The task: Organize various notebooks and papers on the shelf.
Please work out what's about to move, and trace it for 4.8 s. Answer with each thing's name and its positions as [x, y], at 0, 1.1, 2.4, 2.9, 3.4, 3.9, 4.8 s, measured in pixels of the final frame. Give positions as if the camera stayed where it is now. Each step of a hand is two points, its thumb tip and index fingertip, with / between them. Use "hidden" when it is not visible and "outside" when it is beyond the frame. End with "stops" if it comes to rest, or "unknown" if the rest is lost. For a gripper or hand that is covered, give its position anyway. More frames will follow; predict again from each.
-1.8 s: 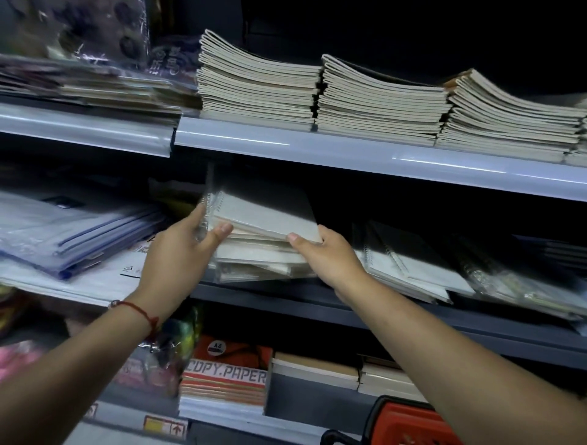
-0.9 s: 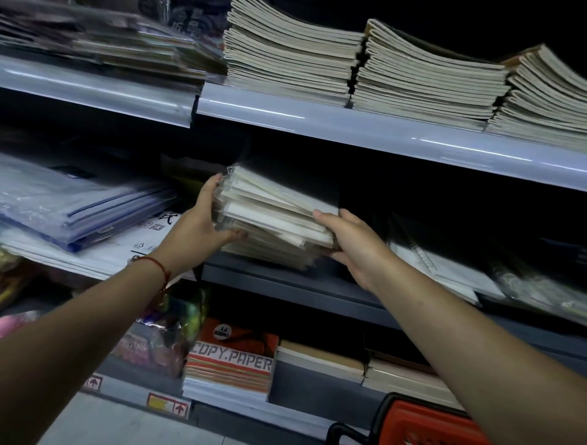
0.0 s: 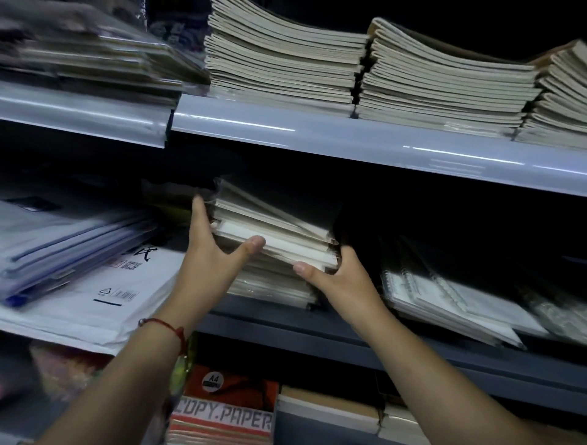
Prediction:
tall stack of large white spiral notebooks: [273, 240] [278, 246] [264, 246] [273, 242] [268, 240] [264, 239] [286, 254]
left hand: [261, 238]/[199, 194] [235, 208]/[229, 210] [233, 224]/[181, 196] [287, 246]/[238, 205] [292, 272]/[240, 229] [296, 281]/[241, 232] [482, 337]/[458, 274]
right hand: [292, 263]/[318, 241] [337, 229]/[324, 251] [325, 224]/[323, 229] [319, 228]/[320, 231] [306, 241]/[303, 241] [295, 267]/[314, 252] [507, 361]/[513, 306]

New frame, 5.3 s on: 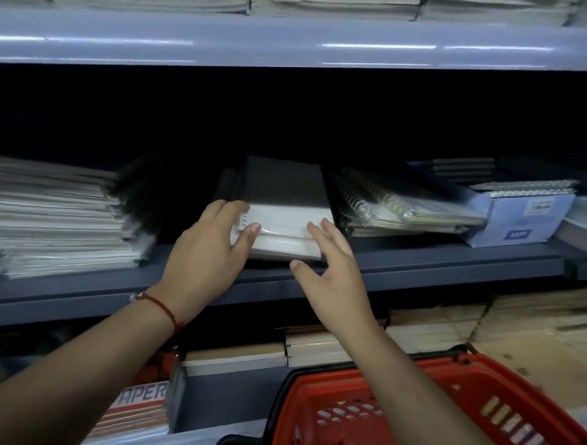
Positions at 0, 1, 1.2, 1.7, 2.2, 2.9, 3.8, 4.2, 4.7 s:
stack of small white spiral notebooks: [280, 213] [274, 210] [270, 209] [275, 211] [284, 214] [275, 213] [269, 212] [268, 213] [265, 214]
left hand: [257, 224]/[249, 205] [275, 235]/[246, 204] [256, 241]/[240, 200] [261, 201]/[237, 195] [239, 193]/[236, 197] [263, 246]/[228, 206] [257, 235]/[226, 215] [236, 201]/[227, 203] [244, 211]/[222, 199]
right hand: [294, 261]/[305, 221] [289, 222]/[324, 192] [287, 233]/[312, 199] [299, 205]/[307, 214] [323, 195]/[313, 204] [291, 226]/[309, 212] [293, 243]/[306, 218] [299, 203]/[298, 212] [281, 216]/[300, 220]

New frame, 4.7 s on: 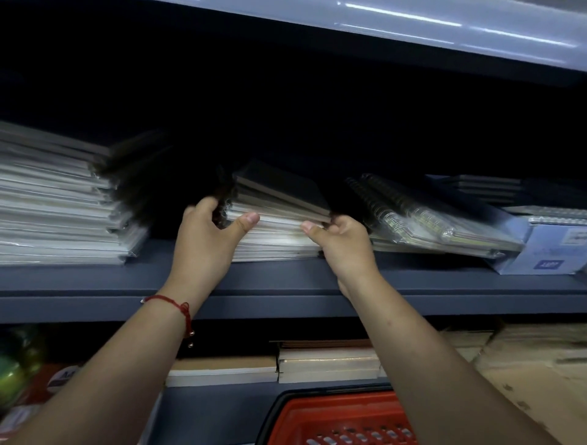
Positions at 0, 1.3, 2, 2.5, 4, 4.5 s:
left hand: [256, 210]/[229, 194] [277, 244]/[241, 219] [258, 197]/[242, 172] [270, 235]/[244, 193] [471, 253]/[447, 211] [438, 237]/[414, 216]
right hand: [297, 220]/[316, 227] [319, 259]/[316, 225] [334, 211]/[316, 223] [319, 220]/[322, 227] [479, 258]/[477, 216] [474, 257]/[475, 219]

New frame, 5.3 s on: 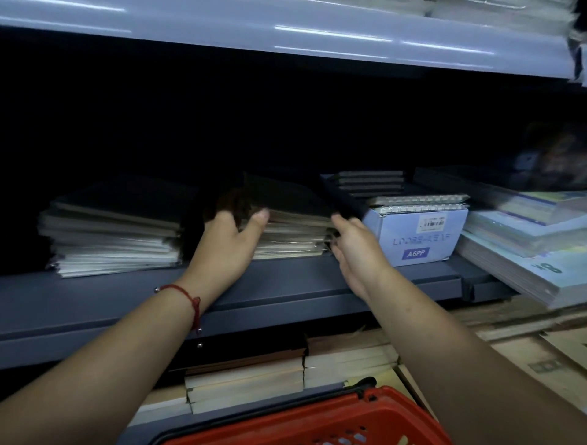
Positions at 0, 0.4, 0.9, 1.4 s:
left hand: [263, 208]/[243, 193] [251, 212]/[229, 225] [262, 224]/[243, 184] [256, 228]/[240, 188]
right hand: [328, 217]/[323, 220] [322, 216]/[314, 222] [319, 221]/[325, 231] [300, 238]/[314, 221]

